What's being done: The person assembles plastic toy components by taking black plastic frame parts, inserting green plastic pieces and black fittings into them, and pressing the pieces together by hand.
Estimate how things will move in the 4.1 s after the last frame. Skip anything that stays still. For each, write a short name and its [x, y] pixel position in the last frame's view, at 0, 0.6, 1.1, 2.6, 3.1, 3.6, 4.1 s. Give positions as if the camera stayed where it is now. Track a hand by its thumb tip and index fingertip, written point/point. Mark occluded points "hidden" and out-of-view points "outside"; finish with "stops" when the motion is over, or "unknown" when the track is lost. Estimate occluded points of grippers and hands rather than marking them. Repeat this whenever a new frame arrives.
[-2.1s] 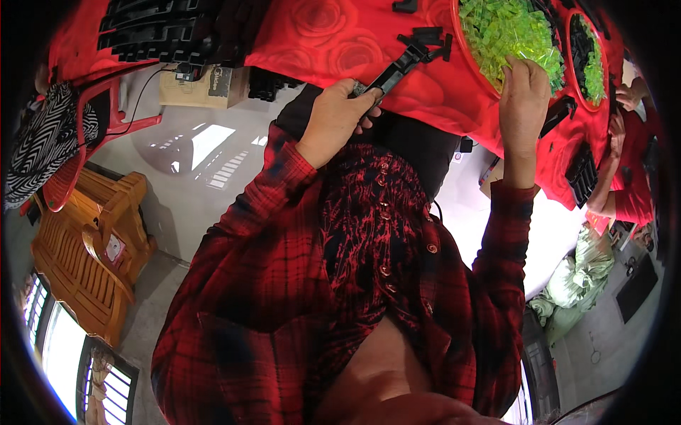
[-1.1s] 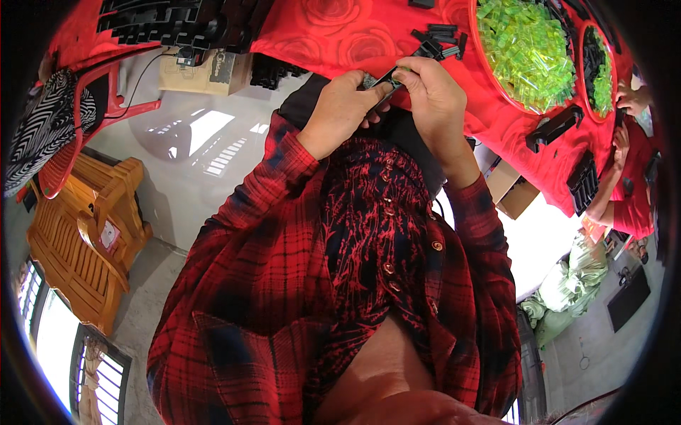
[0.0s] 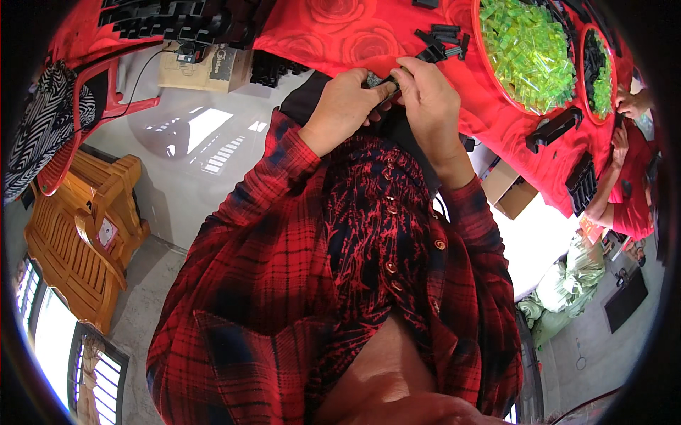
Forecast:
long black plastic frame part: [387, 84] [389, 83] [389, 86] [386, 91] [400, 89] [399, 79] [391, 68]
small translucent green plastic piece: hidden hidden hidden hidden [443, 76] [443, 104] [446, 101]
left hand: [391, 85]/[384, 92] [393, 86]/[383, 94] [380, 92]/[381, 94] [382, 93]/[389, 92] [387, 94]/[402, 94] [389, 76]/[411, 81] [372, 50]/[408, 58]
right hand: [395, 76]/[401, 65] [398, 77]/[402, 69] [396, 77]/[403, 68] [393, 71]/[399, 67] [458, 74]/[456, 70] [458, 92]/[453, 82] [460, 91]/[455, 82]

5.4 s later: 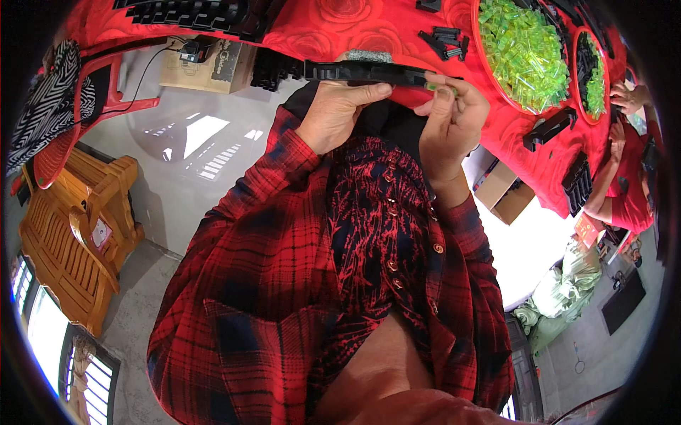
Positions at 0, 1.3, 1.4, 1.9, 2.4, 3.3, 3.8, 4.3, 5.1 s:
long black plastic frame part: [381, 73] [384, 79] [384, 79] [387, 81] [387, 82] [387, 82] [388, 81] [387, 80] [393, 86]
small translucent green plastic piece: [436, 88] [416, 82] [416, 82] [417, 85] [417, 85] [416, 86] [418, 83] [432, 82] hidden
left hand: [384, 87]/[385, 71] [349, 68]/[372, 68] [349, 68]/[373, 69] [351, 70]/[371, 72] [351, 72]/[373, 71] [356, 72]/[370, 74] [354, 70]/[377, 70] [353, 67]/[374, 67] [368, 60]/[379, 70]
right hand: [437, 86]/[447, 80] [416, 82]/[420, 74] [417, 83]/[421, 74] [414, 89]/[421, 81] [413, 91]/[420, 82] [409, 92]/[415, 83] [416, 87]/[420, 80] [431, 88]/[438, 79] [545, 62]/[554, 56]

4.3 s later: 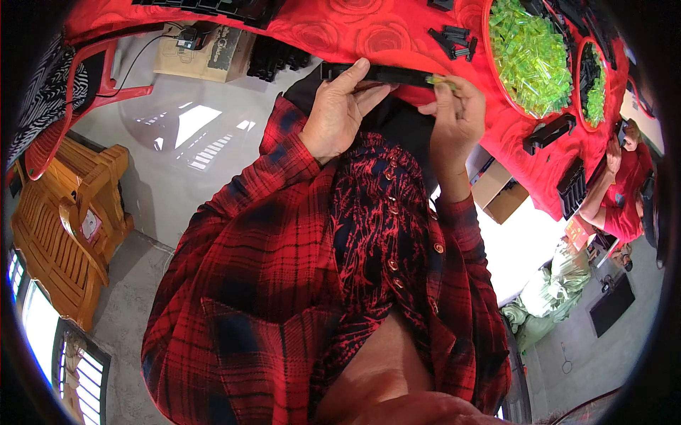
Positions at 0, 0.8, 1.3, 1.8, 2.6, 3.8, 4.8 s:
long black plastic frame part: [392, 75] [399, 82] [412, 72] [405, 56] [420, 74] [424, 76] [417, 80]
left hand: [358, 61]/[379, 62] [376, 55]/[386, 65] [378, 38]/[388, 51] [391, 5]/[428, 41] [426, 37]/[452, 60] [411, 43]/[437, 74] [409, 49]/[425, 63]
right hand: [436, 87]/[444, 78] [550, 69]/[560, 64] [436, 102]/[452, 73] [440, 105]/[446, 89] [425, 103]/[440, 65] [445, 96]/[460, 66] [415, 103]/[432, 69]

